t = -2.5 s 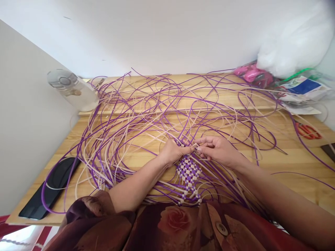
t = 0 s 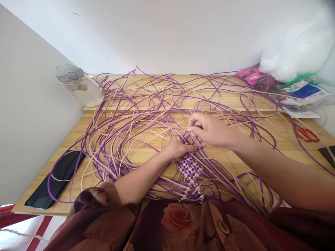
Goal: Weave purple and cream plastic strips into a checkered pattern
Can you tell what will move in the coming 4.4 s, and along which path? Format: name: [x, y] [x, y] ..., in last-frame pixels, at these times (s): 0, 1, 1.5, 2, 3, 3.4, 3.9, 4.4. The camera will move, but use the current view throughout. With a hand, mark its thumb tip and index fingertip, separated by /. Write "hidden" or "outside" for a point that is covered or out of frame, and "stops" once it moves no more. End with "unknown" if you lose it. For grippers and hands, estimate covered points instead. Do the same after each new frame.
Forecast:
right hand: [189, 129]/[189, 129] [191, 123]/[195, 134] unknown

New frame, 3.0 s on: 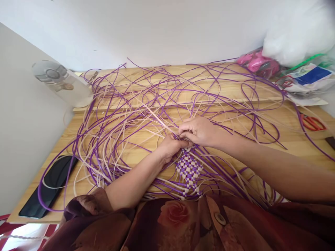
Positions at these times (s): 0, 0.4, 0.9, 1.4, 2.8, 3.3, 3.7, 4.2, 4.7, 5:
left hand: [196, 144]/[192, 138] [196, 142]/[192, 138] [195, 141]/[190, 140] [193, 140]/[188, 141] [194, 142]/[188, 142] [193, 141]/[187, 145] [195, 138]/[192, 139] [198, 141]/[193, 141] [193, 142]/[191, 140] [190, 145]/[187, 142]
right hand: [185, 134]/[183, 138] [180, 133]/[180, 136] [197, 152]/[193, 152] [193, 152]/[192, 154] [190, 151]/[191, 152] [186, 153]/[187, 157] [202, 141]/[196, 138] [215, 121]/[217, 124] [204, 133]/[195, 129] [197, 136]/[191, 135]

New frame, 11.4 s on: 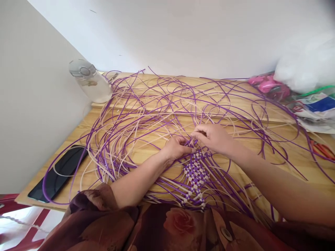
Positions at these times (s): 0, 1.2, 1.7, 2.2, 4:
left hand: [199, 151]/[195, 146] [197, 148]/[194, 147] [197, 151]/[193, 151] stops
right hand: [195, 136]/[197, 139] [198, 150]/[199, 155] [197, 155]/[200, 162] [194, 161]/[193, 157] [223, 144]/[223, 149]

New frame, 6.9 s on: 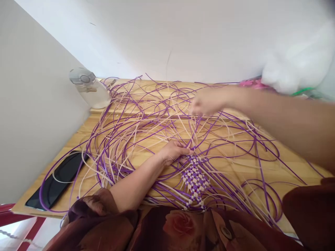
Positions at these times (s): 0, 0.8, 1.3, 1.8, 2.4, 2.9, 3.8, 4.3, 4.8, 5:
purple and cream checkered weaving with loose strip ends: [195, 176] [194, 175] [193, 175] [193, 177] [189, 176] [186, 176] [188, 178] [192, 173] stops
left hand: [199, 154]/[192, 152] [195, 149]/[190, 147] [191, 150]/[187, 146] [190, 149]/[185, 145] [192, 148]/[185, 147] [190, 144]/[183, 144] [190, 149]/[185, 153] [195, 147]/[189, 151] [195, 145]/[190, 151] [196, 149]/[191, 153]

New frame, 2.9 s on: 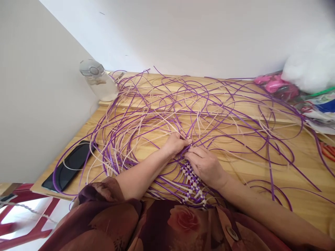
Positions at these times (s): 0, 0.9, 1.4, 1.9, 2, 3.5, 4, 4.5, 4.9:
purple and cream checkered weaving with loose strip ends: [191, 173] [192, 176] [196, 171] [199, 171] [199, 171] [200, 171] [200, 172] [200, 171] [198, 173]
left hand: [196, 141]/[189, 141] [196, 147]/[190, 150] [202, 145]/[195, 149] [202, 143]/[196, 149] [203, 147]/[197, 150] [203, 149]/[198, 148] [208, 152]/[202, 149] [209, 152]/[202, 149] [209, 149]/[203, 147]
right hand: [189, 159]/[184, 159] [189, 160]/[188, 163] [199, 137]/[202, 143] [228, 116]/[229, 122] [208, 132]/[207, 135] [247, 132]/[246, 127] [212, 144]/[207, 142] [217, 142]/[219, 150] [203, 154]/[198, 149]

